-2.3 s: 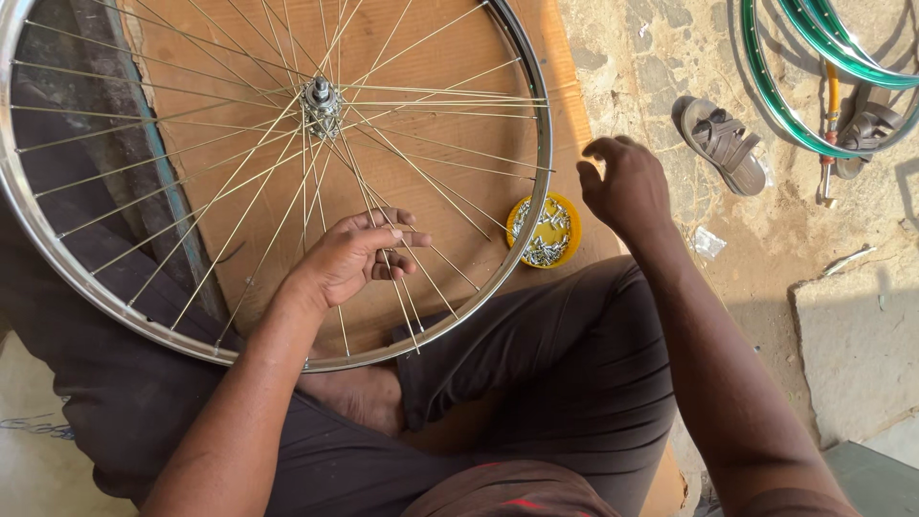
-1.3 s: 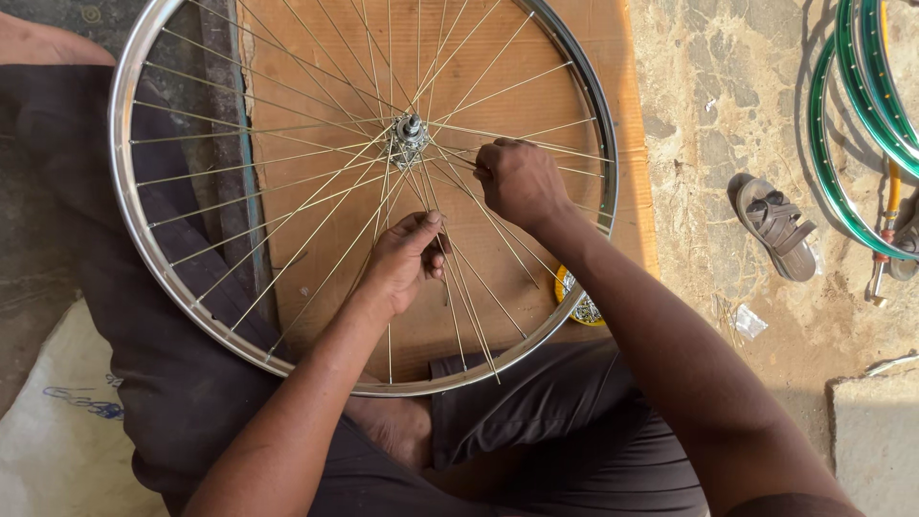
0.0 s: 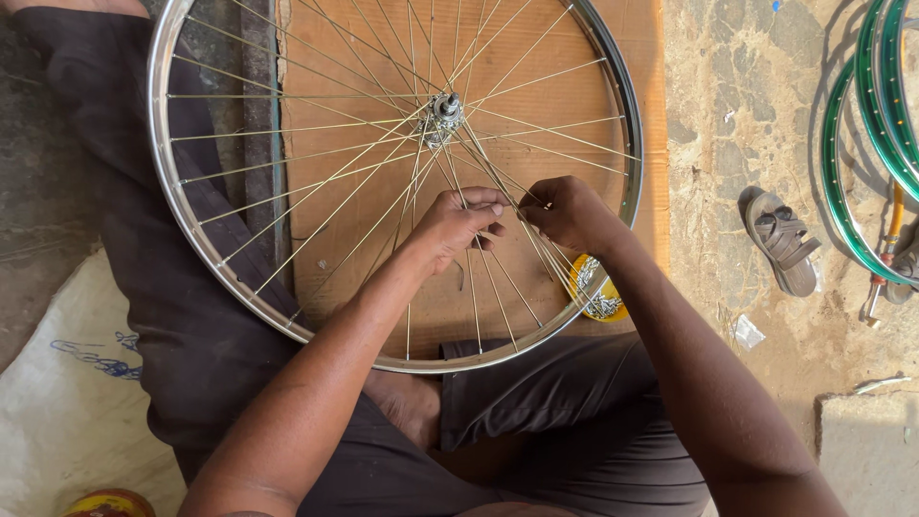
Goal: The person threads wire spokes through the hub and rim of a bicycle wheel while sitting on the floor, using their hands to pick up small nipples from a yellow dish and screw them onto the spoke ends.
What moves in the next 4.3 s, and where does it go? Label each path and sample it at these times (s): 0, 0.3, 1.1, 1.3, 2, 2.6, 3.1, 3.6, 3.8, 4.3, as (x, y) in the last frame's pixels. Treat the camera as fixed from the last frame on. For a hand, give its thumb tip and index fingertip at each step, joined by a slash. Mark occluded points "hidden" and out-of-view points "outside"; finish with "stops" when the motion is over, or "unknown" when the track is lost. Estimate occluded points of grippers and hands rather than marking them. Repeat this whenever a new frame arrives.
spoked metal bicycle wheel: (438, 124) (431, 122) (447, 93) (444, 104) (454, 109) stops
left hand: (502, 208)/(508, 203) (498, 202)/(504, 203) (489, 232)/(491, 210) (494, 229)/(484, 218) (516, 309)/(522, 307) (532, 309)/(523, 290) (539, 303)/(530, 286) (539, 305)/(527, 285) (538, 305)/(525, 283) (533, 304)/(508, 283)
right hand: (519, 216)/(522, 217) (521, 210)/(527, 209) (580, 182)/(595, 127) (615, 242)/(623, 231) (599, 282)/(596, 282) (618, 316)/(610, 308) (546, 329)/(561, 322) (543, 324)/(561, 321) (544, 321)/(560, 319) (610, 286)/(607, 273)

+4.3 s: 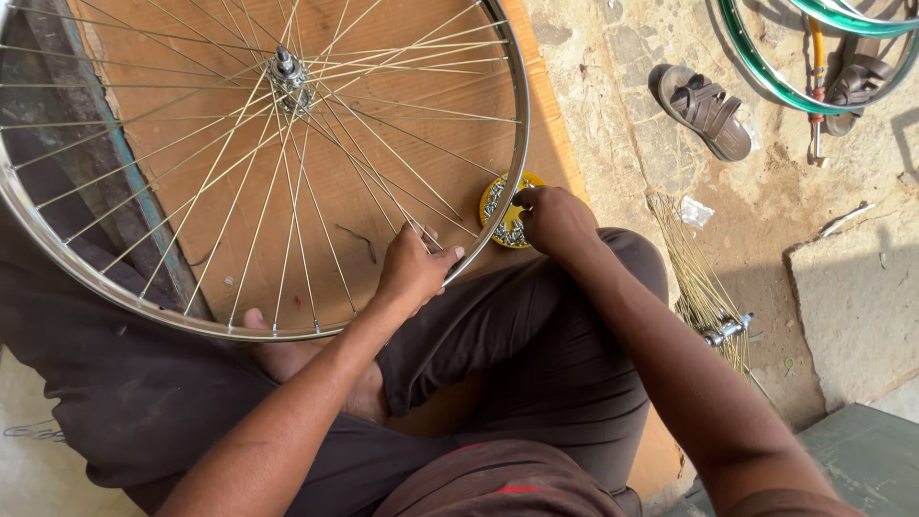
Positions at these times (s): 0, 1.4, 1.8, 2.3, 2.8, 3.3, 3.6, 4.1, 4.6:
spoked metal bicycle wheel: (290, 89) (285, 83) (289, 79) (295, 81) (295, 81) (310, 85) (315, 90) (326, 90) (319, 68)
left hand: (457, 254)/(429, 242) (456, 243)/(424, 224) (408, 267)/(402, 269) (465, 236)/(455, 231) (466, 238)/(456, 233) (470, 248)/(466, 252) (477, 247)/(460, 260) (479, 251)/(456, 266) (441, 251)/(421, 265)
right hand: (526, 208)/(521, 196) (511, 216)/(515, 205) (508, 222)/(500, 212) (472, 270)/(483, 260) (467, 270)/(482, 263) (468, 267)/(466, 265) (471, 273)/(470, 268) (468, 277)/(466, 273) (696, 317)/(694, 316)

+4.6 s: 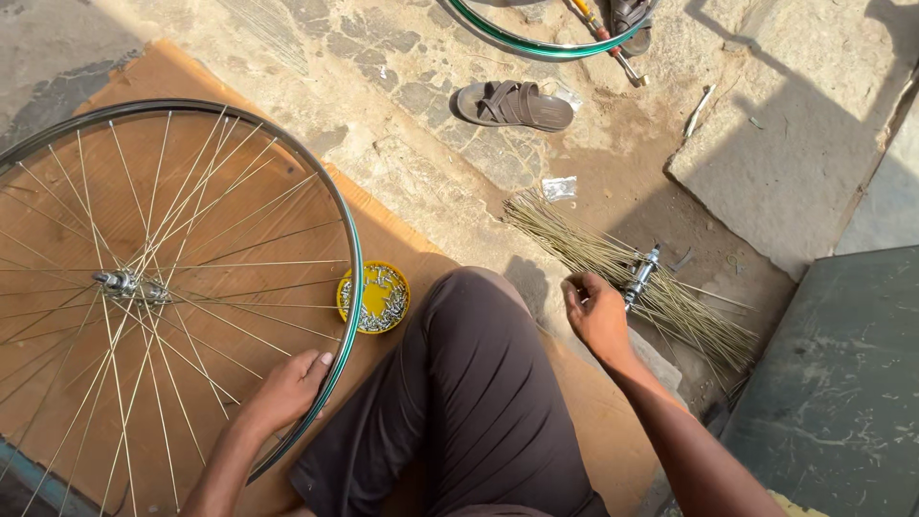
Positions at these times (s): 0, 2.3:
spoked metal bicycle wheel: (138, 289) (265, 145)
left hand: (329, 356)/(323, 376) outside
right hand: (564, 283)/(568, 281) (530, 318)/(541, 301)

